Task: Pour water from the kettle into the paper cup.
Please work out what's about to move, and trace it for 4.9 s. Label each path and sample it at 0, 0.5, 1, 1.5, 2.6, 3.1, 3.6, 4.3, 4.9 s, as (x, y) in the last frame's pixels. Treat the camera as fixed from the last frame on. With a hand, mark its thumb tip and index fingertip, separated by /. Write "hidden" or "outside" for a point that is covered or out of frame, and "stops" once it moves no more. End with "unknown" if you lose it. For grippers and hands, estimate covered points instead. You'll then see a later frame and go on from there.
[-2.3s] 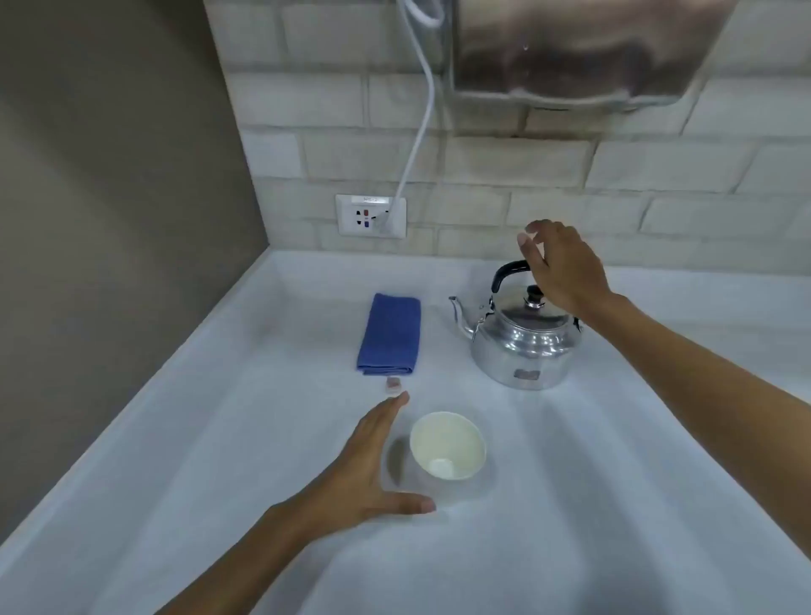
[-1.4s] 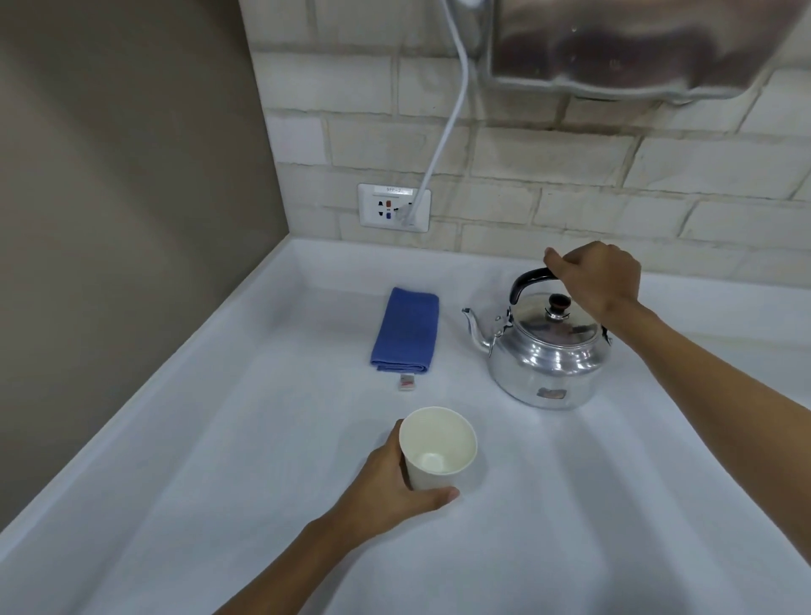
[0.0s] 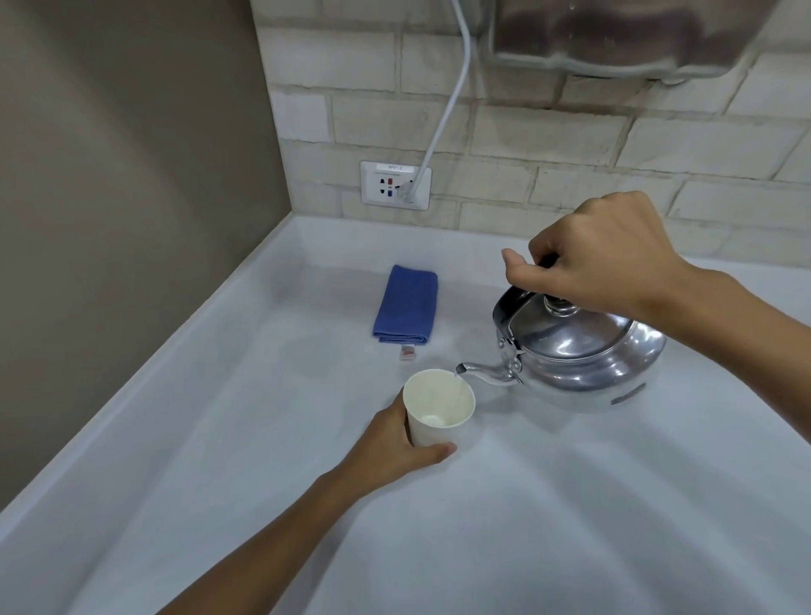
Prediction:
silver metal kettle: (580, 342) (580, 339) (585, 341) (586, 342) (595, 334) (602, 332) (606, 333) (603, 333) (591, 348)
right hand: (514, 246)/(573, 276) (511, 240)/(571, 270) (512, 242)/(576, 271) (512, 238)/(577, 267) (517, 228)/(584, 257) (524, 225)/(591, 252) (528, 227)/(594, 253) (525, 229)/(592, 254) (523, 239)/(587, 273)

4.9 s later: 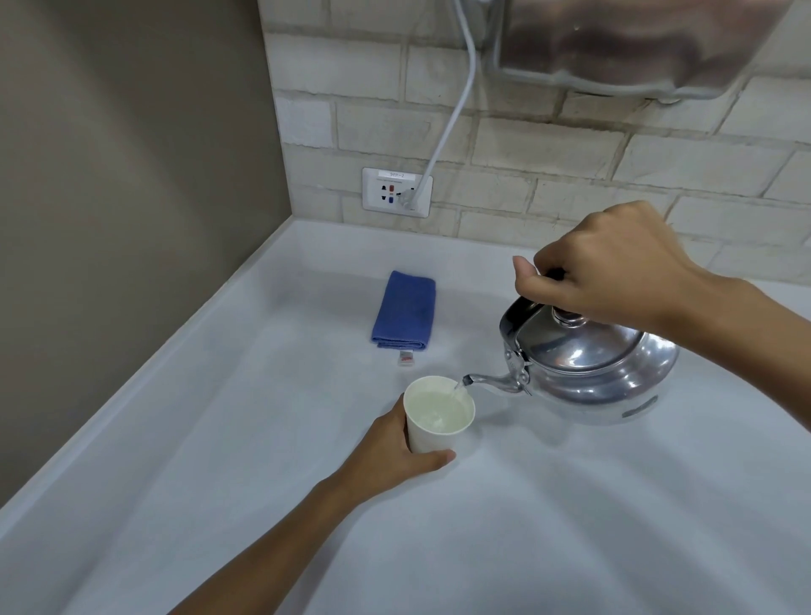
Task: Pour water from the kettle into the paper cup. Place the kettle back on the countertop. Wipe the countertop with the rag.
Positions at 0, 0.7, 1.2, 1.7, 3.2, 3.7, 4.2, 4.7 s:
silver metal kettle: (590, 356) (558, 335) (535, 317) stops
folded blue rag: (404, 311) (404, 311) (404, 311) (404, 311) (404, 311) (410, 312) (422, 332) (385, 354)
left hand: (459, 454)/(439, 397) (457, 456)/(439, 399) (454, 461)/(433, 407) (453, 460)/(434, 407) (384, 450)/(383, 371) (427, 303)/(422, 281) (439, 332)/(439, 308) (395, 351)/(404, 325)
right hand: (528, 249)/(590, 283) (559, 221)/(593, 252) (548, 223)/(571, 244) (551, 231)/(572, 251) (493, 424)/(514, 385) stops

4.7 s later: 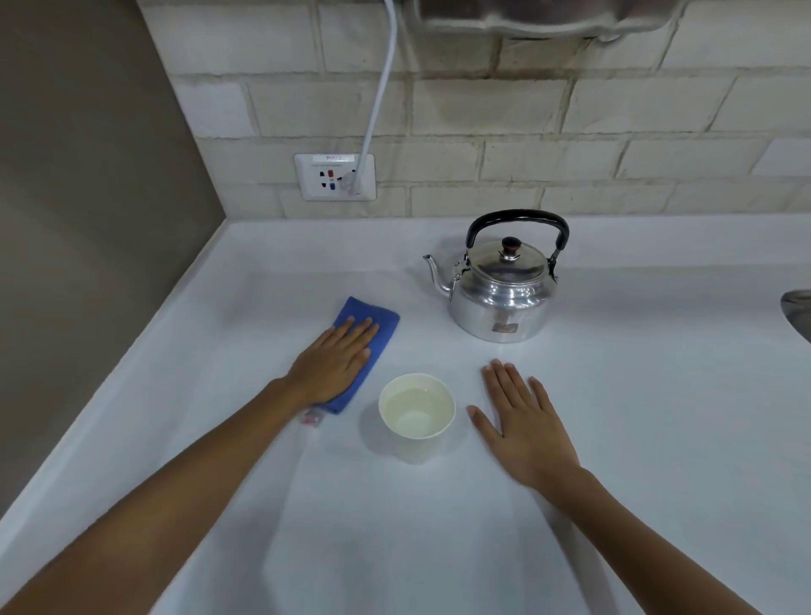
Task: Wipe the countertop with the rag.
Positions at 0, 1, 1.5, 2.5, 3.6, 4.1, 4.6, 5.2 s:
folded blue rag: (355, 354) (315, 494) (298, 522) (398, 594) (530, 576) (533, 482) (497, 421) (497, 435)
left hand: (365, 349)/(370, 319) (346, 473)/(340, 428) (335, 497)/(326, 449) (436, 575)/(436, 525) (334, 440)/(315, 399) (338, 445)/(316, 401) stops
right hand: (476, 408)/(493, 361) (476, 409)/(491, 364) (477, 408)/(492, 365) (476, 407)/(491, 363) (491, 525)/(512, 472) (498, 449)/(509, 399) (465, 395)/(462, 353) (458, 423)/(441, 380)

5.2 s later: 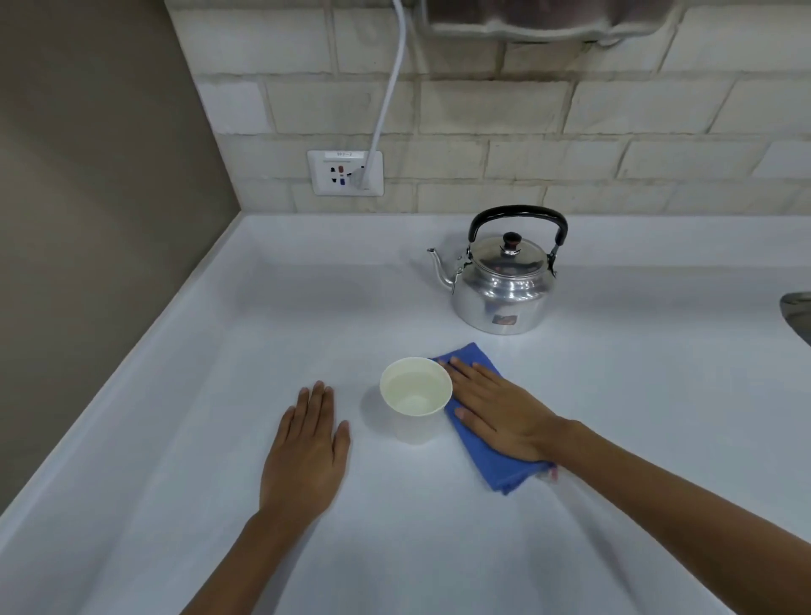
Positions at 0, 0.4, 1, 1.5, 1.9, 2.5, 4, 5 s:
folded blue rag: (490, 417) (570, 389) (589, 419) (489, 515) (493, 517) (439, 556) (365, 362) (377, 303)
left hand: (344, 424)/(322, 384) (344, 422)/(323, 383) (339, 421)/(321, 383) (339, 420)/(322, 381) (416, 490)/(426, 468) (460, 528)/(448, 491) (386, 349)/(387, 317) (392, 293)/(385, 269)
right hand: (455, 408)/(440, 367) (541, 370)/(544, 336) (562, 393)/(569, 356) (458, 481)/(471, 426) (500, 378)/(491, 350) (500, 383)/(492, 357) (496, 386)/(491, 353) (494, 383)/(489, 349)

